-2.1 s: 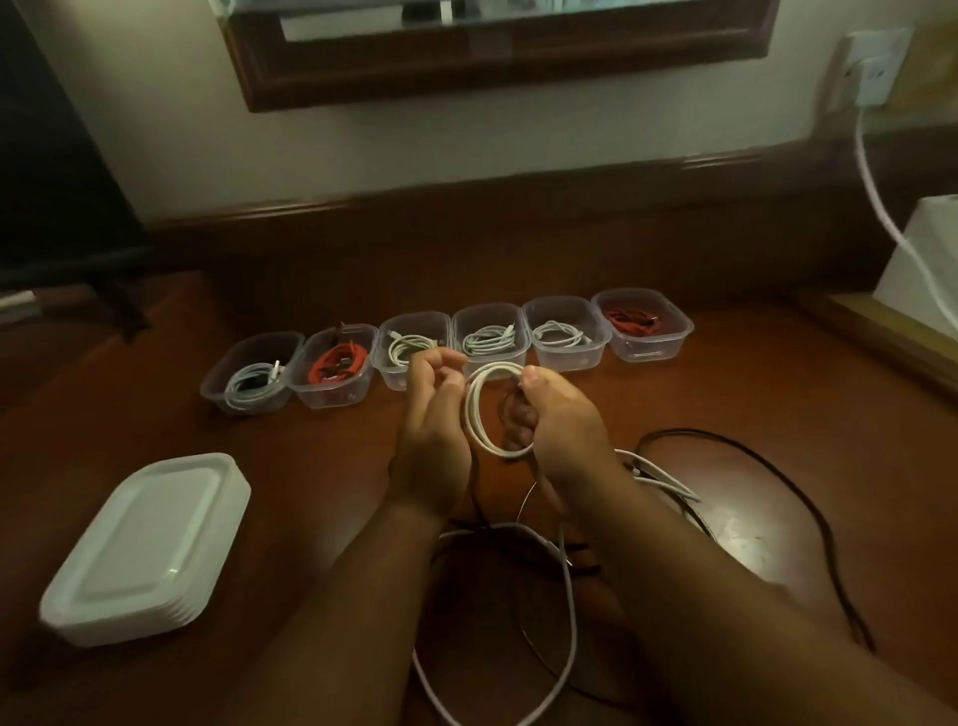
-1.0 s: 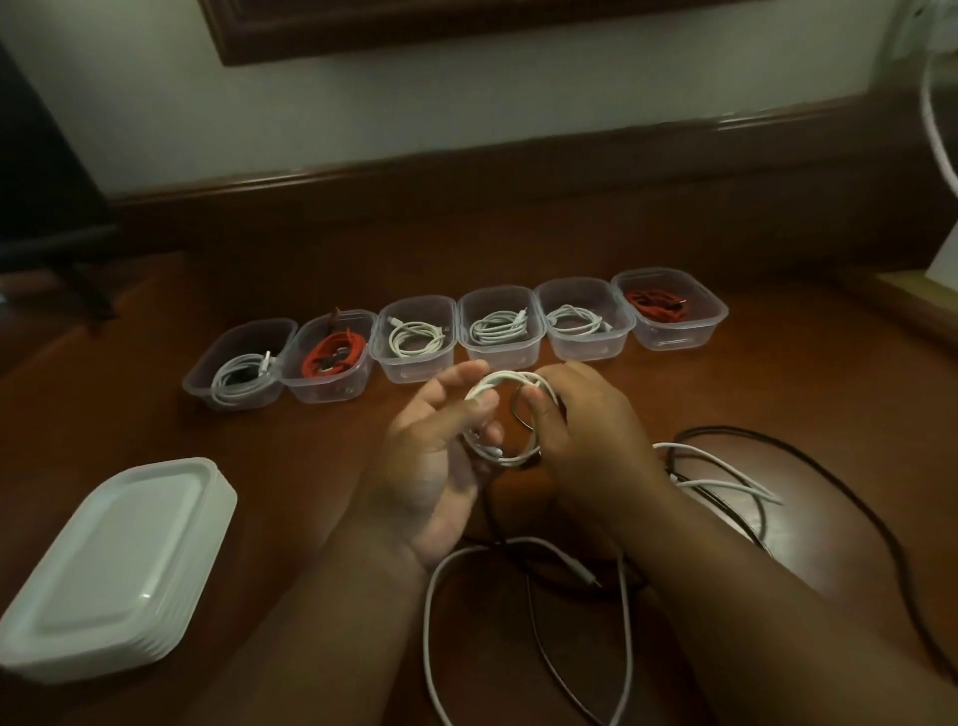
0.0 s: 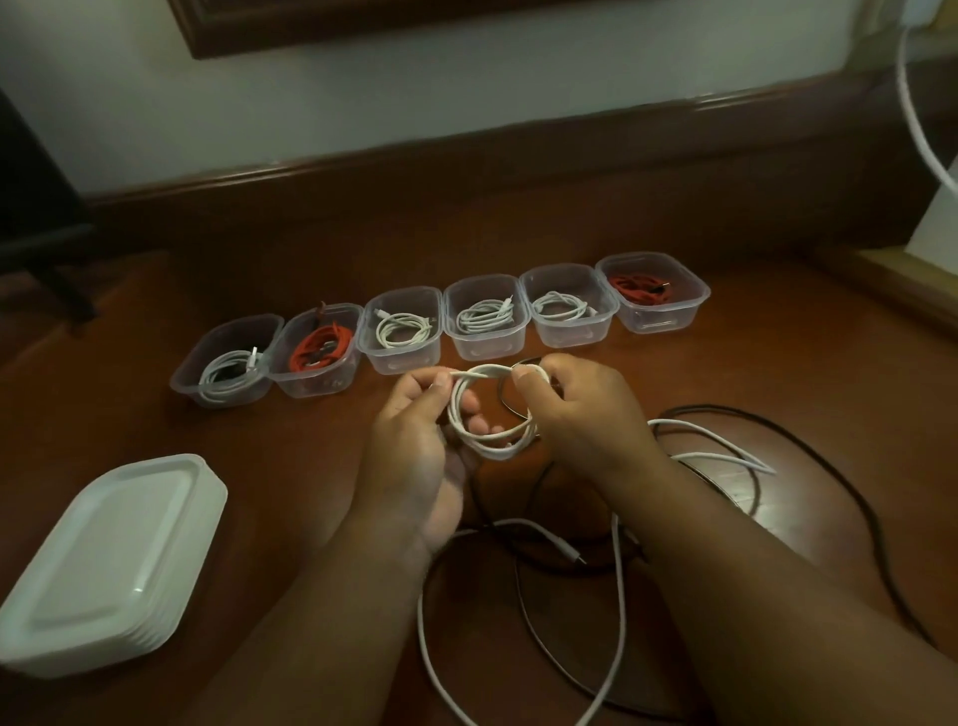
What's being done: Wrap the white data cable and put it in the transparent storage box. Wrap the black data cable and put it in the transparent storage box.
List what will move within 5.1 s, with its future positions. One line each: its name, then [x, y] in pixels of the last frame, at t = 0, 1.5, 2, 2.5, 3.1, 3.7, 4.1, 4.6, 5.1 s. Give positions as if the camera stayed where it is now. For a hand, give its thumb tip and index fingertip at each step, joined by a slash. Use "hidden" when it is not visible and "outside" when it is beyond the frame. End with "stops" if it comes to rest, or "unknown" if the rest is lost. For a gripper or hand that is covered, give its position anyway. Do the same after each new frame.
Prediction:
white data cable: [494, 410] [495, 383] [478, 391] [395, 398] [312, 338] [402, 362] [463, 291] [382, 310] [391, 320]
left hand: [445, 376]/[465, 373] [447, 349]/[470, 361] [459, 379]/[461, 345] [398, 385]/[400, 356] [320, 343]/[314, 306] [389, 364]/[384, 352] [422, 343]/[413, 326] [394, 365]/[389, 343] [404, 366]/[392, 342]
right hand: [518, 360]/[533, 407] [531, 346]/[520, 389] [514, 363]/[507, 398] [438, 383]/[434, 389] [370, 332]/[361, 342] [449, 354]/[440, 354] [503, 300]/[497, 298] [412, 300]/[413, 303] [426, 314]/[426, 309]

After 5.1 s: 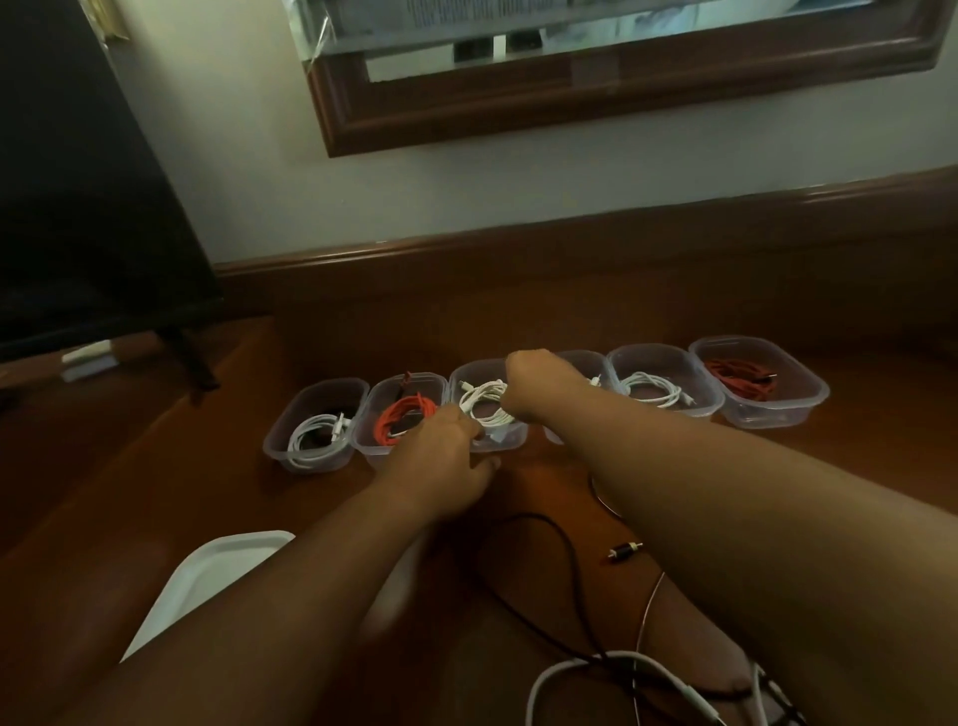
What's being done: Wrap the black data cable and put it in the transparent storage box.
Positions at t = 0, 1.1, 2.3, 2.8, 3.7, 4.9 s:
white data cable: [486, 403] [494, 437] stops
black braided data cable: [651, 599] [652, 507] [890, 370] [925, 236] hidden hidden
left hand: [498, 453]/[483, 423] [612, 570]/[595, 562] [749, 387]/[724, 333] [650, 500]/[662, 525] [854, 473]/[880, 513] unknown
right hand: [516, 394]/[515, 388] [664, 442]/[655, 437] [874, 389]/[805, 439] outside outside unknown

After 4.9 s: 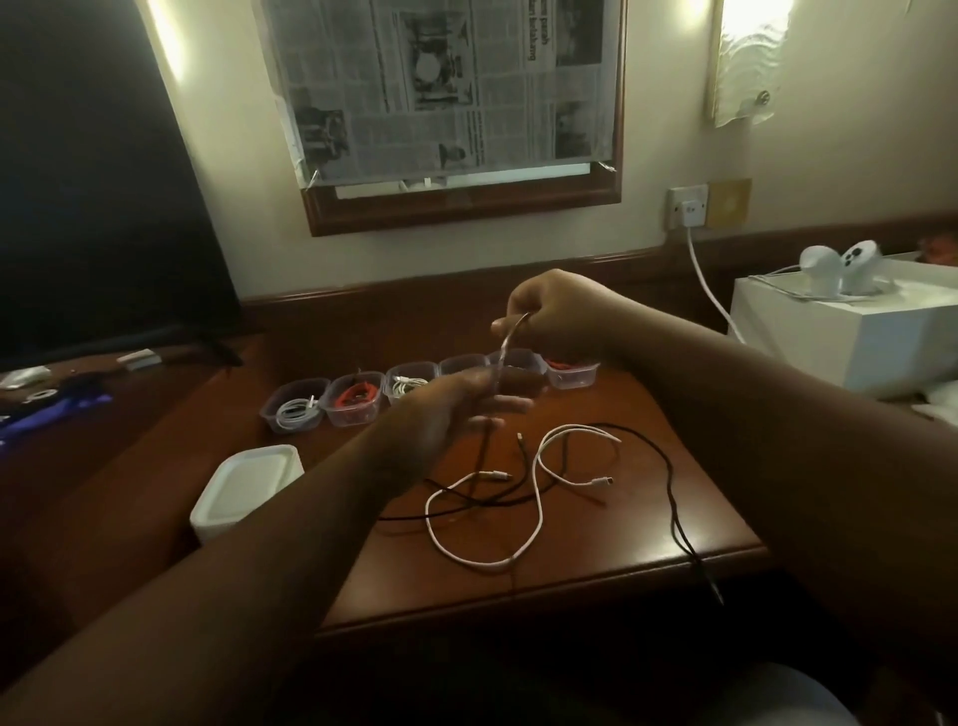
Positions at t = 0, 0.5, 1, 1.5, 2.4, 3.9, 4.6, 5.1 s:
black braided data cable: [500, 367] [471, 390] [482, 420] [481, 403] [494, 434] [493, 468] [476, 388] [479, 400]
left hand: [500, 377]/[544, 384] [455, 375]/[467, 397] [468, 412]/[469, 417] [491, 426]/[501, 429] [481, 428]/[480, 434] [489, 415]/[506, 448] [461, 365]/[461, 368] [475, 394]/[480, 388]
right hand: [490, 327]/[509, 341] [486, 370]/[515, 378] [472, 402]/[506, 442] [466, 390]/[487, 411] [483, 394]/[508, 446] [477, 400]/[480, 447] [489, 365]/[478, 389] [490, 379]/[486, 399]

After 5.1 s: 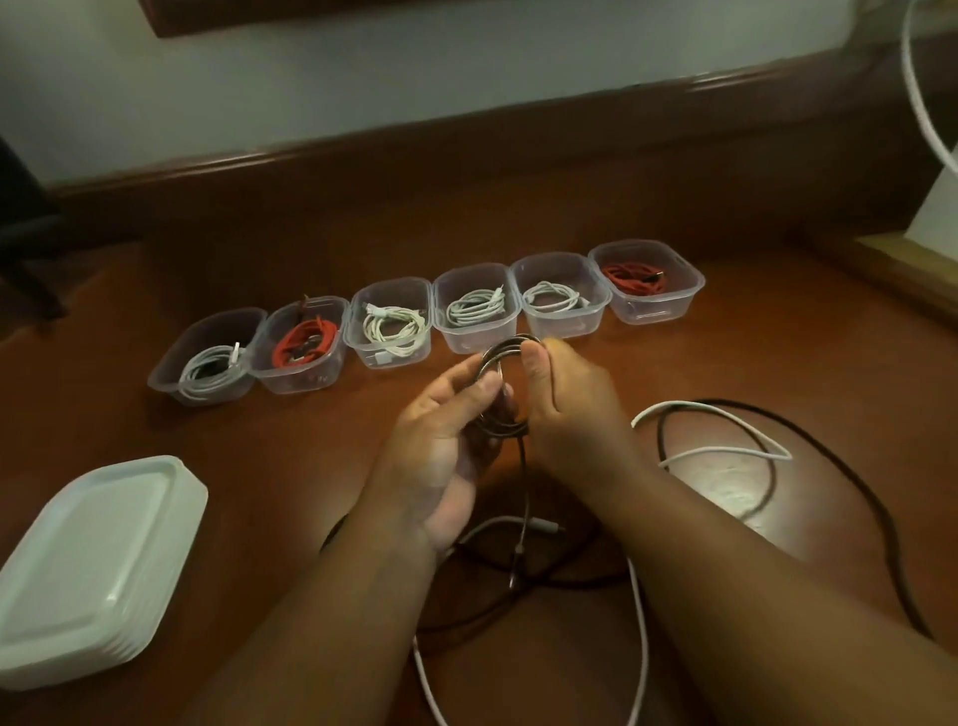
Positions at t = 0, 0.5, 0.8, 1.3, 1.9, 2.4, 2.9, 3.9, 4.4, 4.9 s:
black braided data cable: [506, 386] [514, 386] [513, 388] [536, 357] [499, 367] [481, 382] [513, 358] [488, 378] [489, 407] [497, 404]
left hand: [498, 383]/[507, 362] [491, 386]/[482, 383] [465, 379]/[478, 391] [484, 381]/[501, 379] [495, 382]/[507, 370] [505, 412]/[485, 400] [469, 406]/[479, 370] [505, 401]/[494, 357] [510, 410]/[478, 344] [479, 381]/[482, 367]
right hand: [526, 345]/[517, 376] [526, 344]/[528, 374] [520, 350]/[535, 376] [576, 314]/[552, 355] [533, 338]/[512, 362] [517, 351]/[501, 375] [553, 329]/[531, 338] [516, 359]/[498, 384] [531, 381]/[511, 392] [519, 357]/[508, 395]

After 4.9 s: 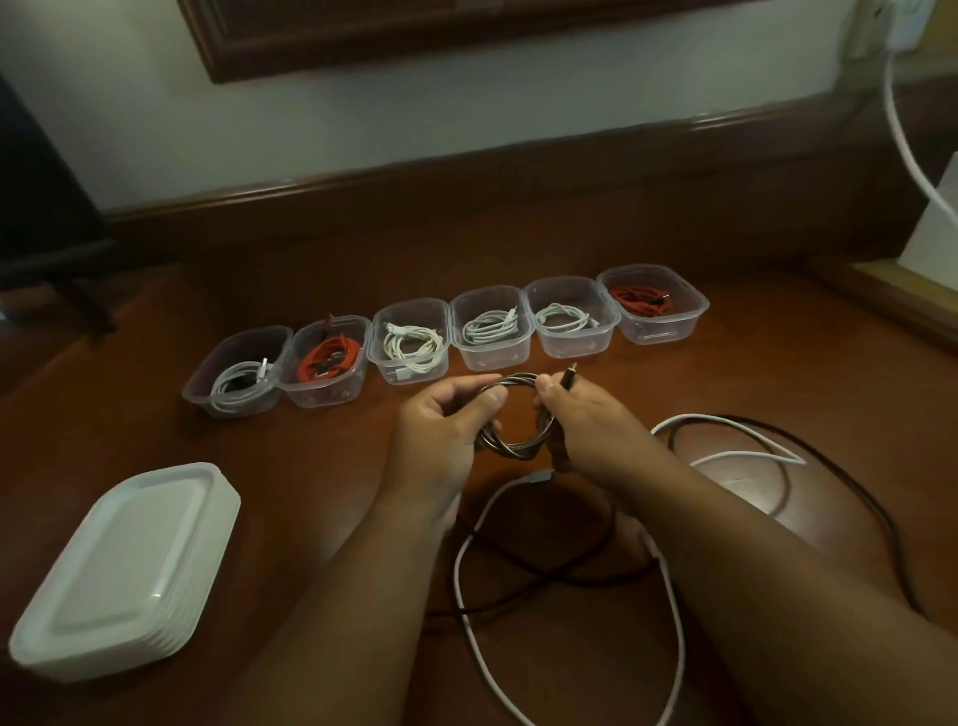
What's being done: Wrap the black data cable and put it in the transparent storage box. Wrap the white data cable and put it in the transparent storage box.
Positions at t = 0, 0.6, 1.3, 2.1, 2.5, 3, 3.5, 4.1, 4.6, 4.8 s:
black braided data cable: [518, 415] [514, 371] [478, 323] [483, 323] [496, 340] stops
white data cable: [666, 584] [666, 584] [666, 584] [666, 584] [669, 621] [536, 694] [575, 565] outside [741, 315] [787, 373]
left hand: [501, 394]/[504, 380] [483, 350]/[490, 346] [481, 364]/[475, 337] [494, 384]/[481, 345] [521, 492]/[476, 502] [471, 441]/[470, 456] [423, 306]/[419, 307] [553, 343]/[566, 388] [808, 395]/[795, 363] [781, 362]/[862, 434]
right hand: [538, 372]/[527, 406] [518, 335]/[518, 332] [480, 315]/[485, 310] [515, 312]/[494, 304] [534, 430]/[529, 427] outside/[548, 635] [639, 537]/[602, 497] outside outside outside

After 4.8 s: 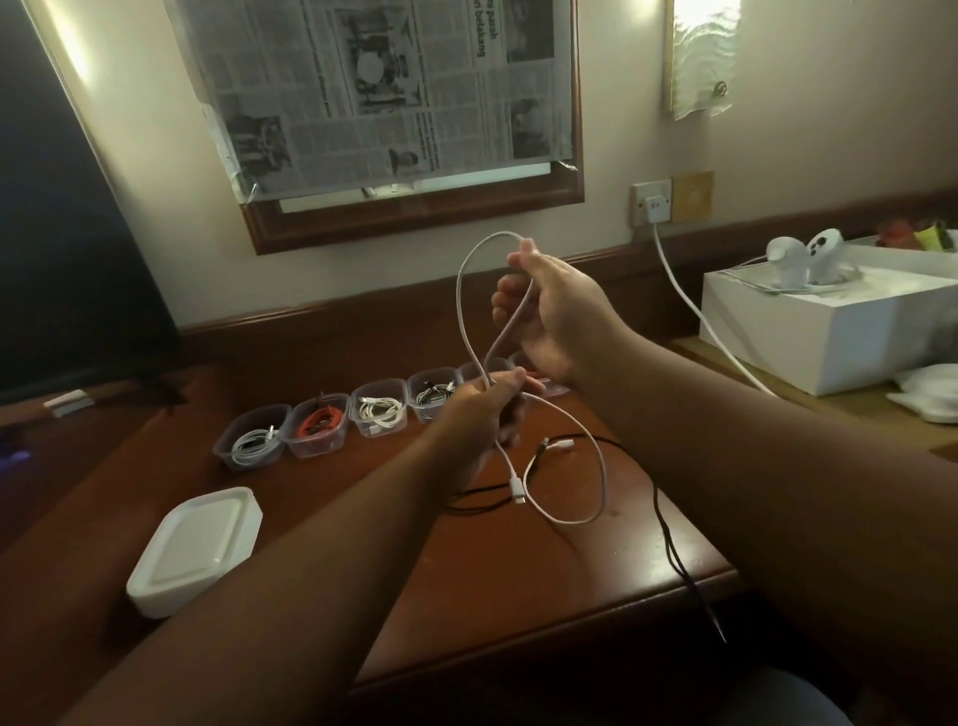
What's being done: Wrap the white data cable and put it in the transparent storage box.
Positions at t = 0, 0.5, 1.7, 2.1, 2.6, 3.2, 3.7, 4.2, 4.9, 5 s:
white data cable: [491, 367] [417, 292] [433, 316] [468, 406] [496, 418] [473, 467] [481, 403] [480, 376] [476, 383] [491, 352]
left hand: [517, 372]/[543, 394] [442, 268]/[473, 292] [414, 322]/[430, 314] [470, 401]/[478, 418] [505, 442]/[520, 439] [474, 475]/[451, 459] [471, 477]/[480, 478] [480, 454]/[490, 449] [465, 440]/[480, 439] [477, 460]/[499, 449]
right hand: [526, 245]/[505, 263] [512, 437]/[504, 461] [511, 378]/[510, 386] [463, 424]/[483, 437] [476, 312]/[464, 350] [459, 453]/[476, 516] [456, 435]/[467, 449] [467, 347]/[428, 361] [474, 341]/[451, 363] [462, 355]/[449, 387]

